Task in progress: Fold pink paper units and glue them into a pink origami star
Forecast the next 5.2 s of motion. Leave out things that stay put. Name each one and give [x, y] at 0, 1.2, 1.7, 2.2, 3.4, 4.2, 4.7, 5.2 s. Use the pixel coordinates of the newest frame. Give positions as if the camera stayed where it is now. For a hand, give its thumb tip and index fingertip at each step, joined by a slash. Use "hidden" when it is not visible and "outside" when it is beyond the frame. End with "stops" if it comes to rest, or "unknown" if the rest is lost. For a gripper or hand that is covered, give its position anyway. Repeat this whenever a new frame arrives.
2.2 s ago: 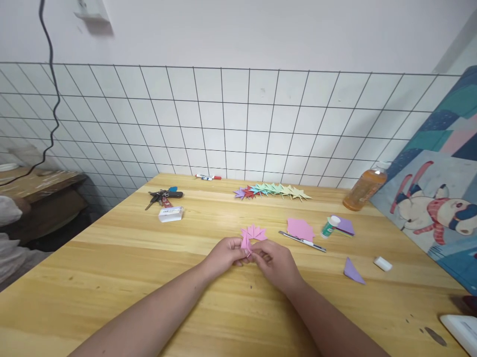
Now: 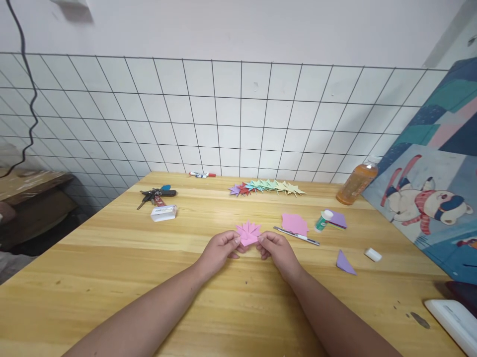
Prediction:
pink folded paper unit: [248, 240] [247, 239] [248, 249] [250, 258] [246, 257] [243, 251] stops
left hand: [244, 238]/[245, 243] [238, 234]/[242, 241] [250, 251]/[246, 254] [251, 256]/[249, 257] [250, 252]/[247, 250] [245, 245]/[247, 240] stops
right hand: [258, 237]/[258, 246] [251, 243]/[246, 252] [251, 249]/[244, 243] [251, 247]/[249, 246] [253, 252]/[251, 253] [256, 248]/[247, 247] stops

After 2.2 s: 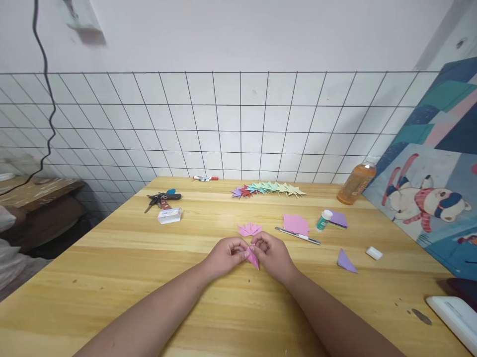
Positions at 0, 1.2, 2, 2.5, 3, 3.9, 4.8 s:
pink folded paper unit: [252, 257] [248, 256] [245, 250] [246, 251] [245, 250] [247, 251] [245, 255]
left hand: [253, 255]/[252, 255] [251, 250]/[250, 249] [247, 243]/[249, 240] [249, 244]/[249, 243] [247, 244]/[249, 243] [250, 246]/[249, 247] [251, 246]/[249, 247]

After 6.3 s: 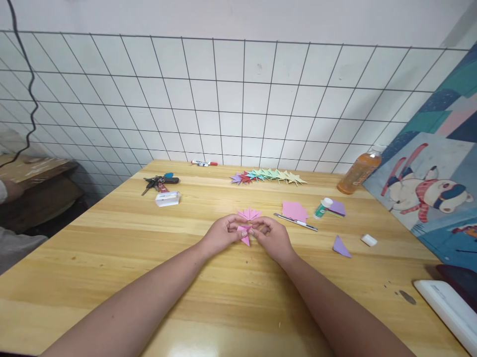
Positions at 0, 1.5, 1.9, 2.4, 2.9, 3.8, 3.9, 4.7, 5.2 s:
left hand: [249, 234]/[247, 224] [247, 225]/[245, 228] [249, 229]/[245, 232] [249, 229]/[247, 233] [245, 225]/[243, 234] [252, 233]/[250, 235] [252, 234]/[249, 235] [250, 233]/[245, 238] [250, 236]/[244, 241]
right hand: [251, 230]/[250, 226] [253, 228]/[250, 224] [249, 234]/[246, 232] [250, 234]/[247, 232] [248, 235]/[243, 233] [251, 227]/[251, 226] [249, 230]/[250, 223] [249, 231]/[251, 231] [249, 229]/[252, 229]

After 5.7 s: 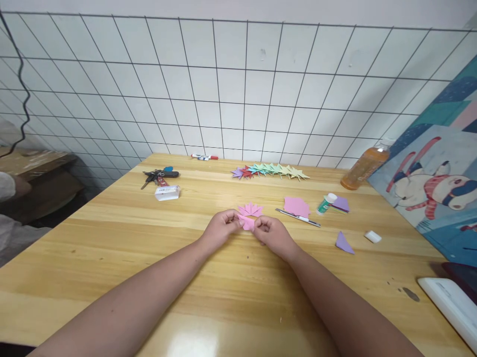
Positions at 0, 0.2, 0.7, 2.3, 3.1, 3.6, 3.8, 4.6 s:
left hand: [247, 221]/[246, 223] [252, 225]/[249, 222] [255, 231]/[252, 233] unknown
right hand: [251, 229]/[256, 232] [252, 226]/[256, 230] [255, 225]/[257, 233] [255, 220]/[257, 225] [253, 220]/[255, 225] [256, 217]/[258, 222] [254, 222]/[257, 225] [253, 224]/[250, 217]

